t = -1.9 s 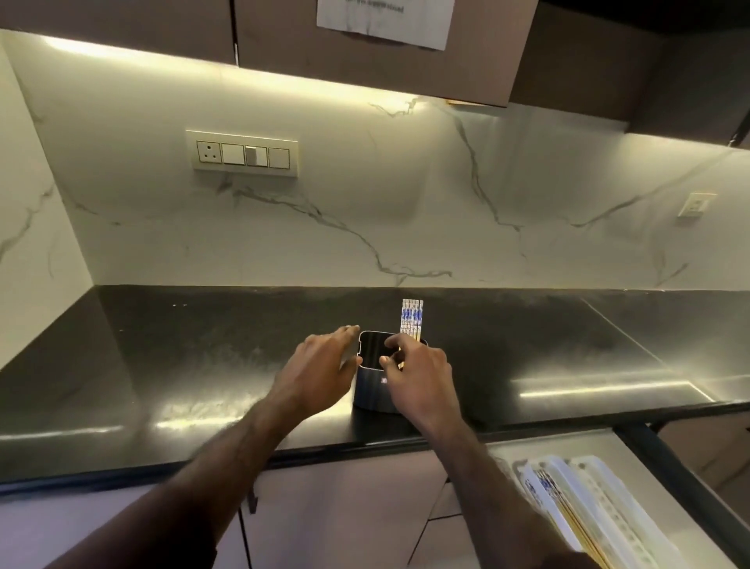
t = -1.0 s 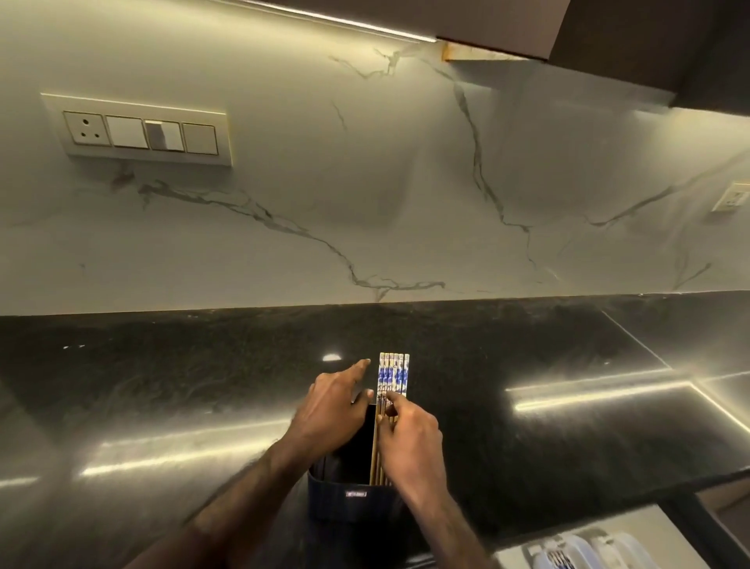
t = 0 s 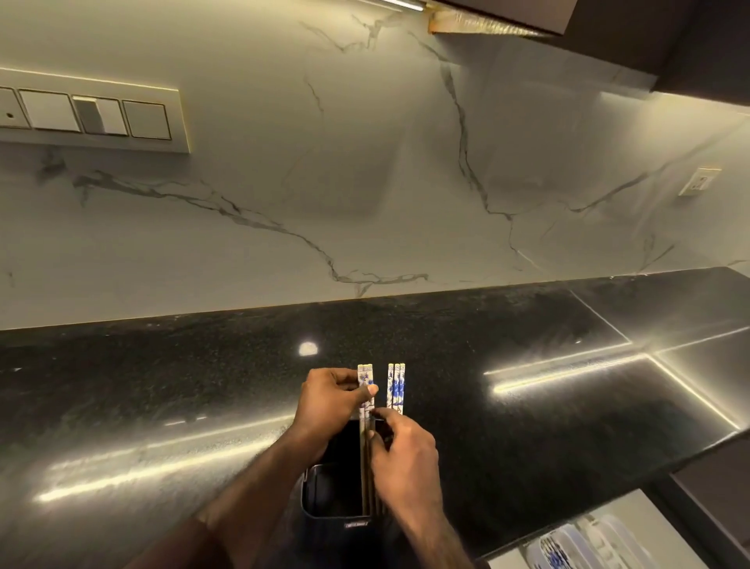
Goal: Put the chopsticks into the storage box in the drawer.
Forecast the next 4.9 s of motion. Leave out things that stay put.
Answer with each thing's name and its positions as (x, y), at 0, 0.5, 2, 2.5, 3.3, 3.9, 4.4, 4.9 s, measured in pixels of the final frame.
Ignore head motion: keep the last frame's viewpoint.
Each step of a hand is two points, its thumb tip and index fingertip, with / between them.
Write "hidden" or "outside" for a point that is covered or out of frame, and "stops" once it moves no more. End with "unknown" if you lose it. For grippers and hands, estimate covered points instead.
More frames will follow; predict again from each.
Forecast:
bunch of wooden chopsticks with blue-white tops: (366, 434) (366, 403) outside hidden outside outside outside outside
left hand: (375, 390)/(374, 380) (371, 346)/(368, 336) outside/(540, 541) outside outside (666, 554)/(660, 551) outside/(622, 567) outside
right hand: (370, 427)/(372, 399) (358, 419)/(356, 414) outside outside outside outside outside outside

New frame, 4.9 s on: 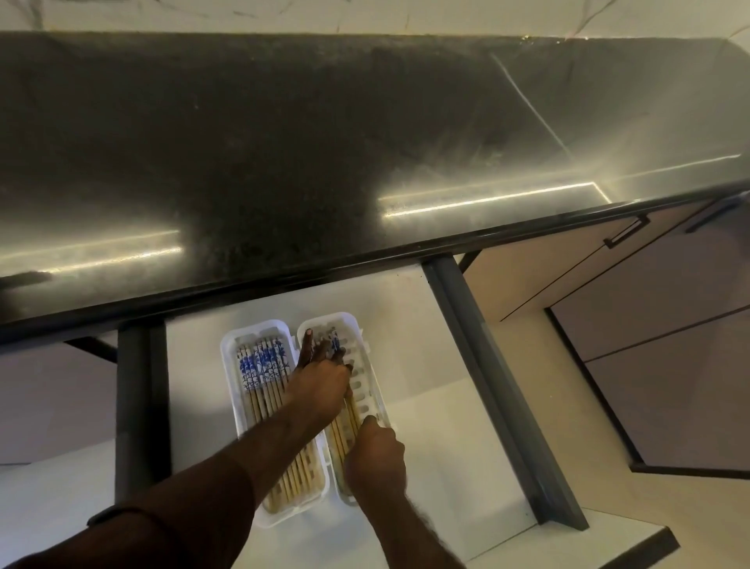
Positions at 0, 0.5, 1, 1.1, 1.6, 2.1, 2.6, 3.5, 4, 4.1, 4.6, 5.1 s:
bunch of wooden chopsticks with blue-white tops: (349, 411) (346, 420) (347, 420) (347, 421) (346, 437) stops
left hand: (346, 377)/(344, 370) (342, 382)/(340, 374) (344, 388)/(346, 377) (348, 386)/(345, 377) (361, 397)/(364, 369) (339, 486)/(340, 406) outside unknown
right hand: (347, 434)/(363, 424) (333, 438)/(357, 412) (334, 440)/(359, 413) (338, 441)/(360, 414) (368, 445)/(379, 419) (347, 529)/(374, 472) unknown

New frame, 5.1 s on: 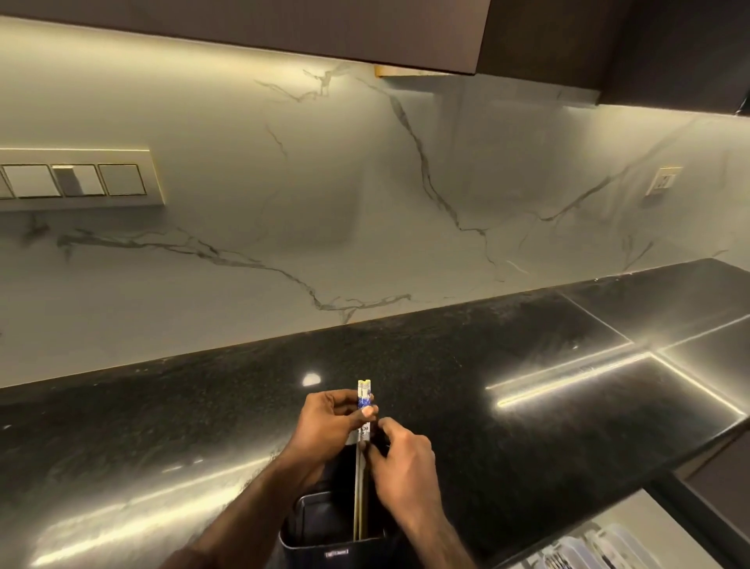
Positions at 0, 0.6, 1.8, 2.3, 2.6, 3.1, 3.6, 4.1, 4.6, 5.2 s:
bunch of wooden chopsticks with blue-white tops: (362, 455) (353, 397) outside outside outside outside outside outside outside outside
left hand: (374, 413)/(374, 402) (360, 345)/(363, 327) outside outside outside outside outside outside outside outside
right hand: (365, 439)/(361, 427) (341, 445)/(336, 449) outside outside outside outside outside outside outside outside

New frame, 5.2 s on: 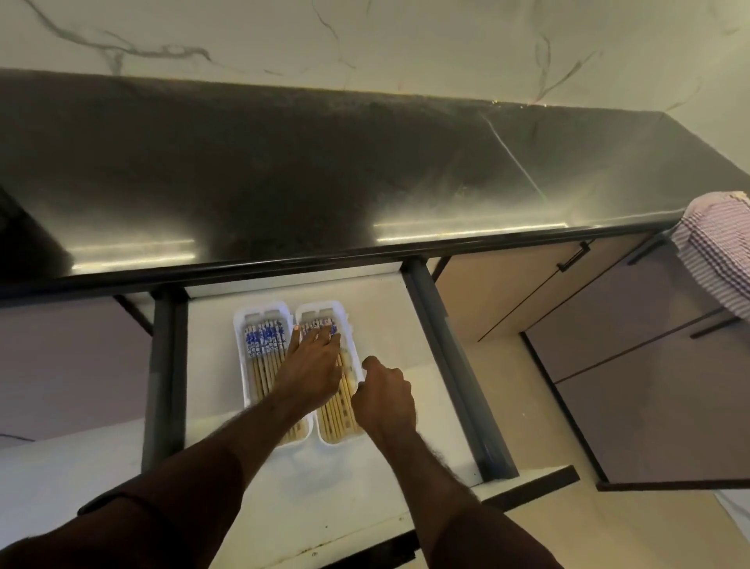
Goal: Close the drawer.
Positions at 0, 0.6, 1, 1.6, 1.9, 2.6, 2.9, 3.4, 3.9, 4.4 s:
kitchen drawer with black handle: (322, 405) (322, 405) (322, 405) (322, 405) (322, 405) (319, 365) (314, 336) (307, 306) (304, 295) (307, 291)
left hand: (341, 362)/(338, 326) (307, 553)/(251, 490) outside outside outside (256, 551)/(202, 502) (247, 456)/(195, 419) (255, 384)/(204, 353) (240, 358)/(189, 327) (249, 343)/(209, 305)
right hand: (341, 382)/(358, 373) outside/(366, 509) outside outside outside/(357, 564) (348, 483)/(341, 466) (332, 416)/(330, 403) (314, 337)/(318, 331) (310, 314)/(312, 309) (306, 315)/(308, 308)

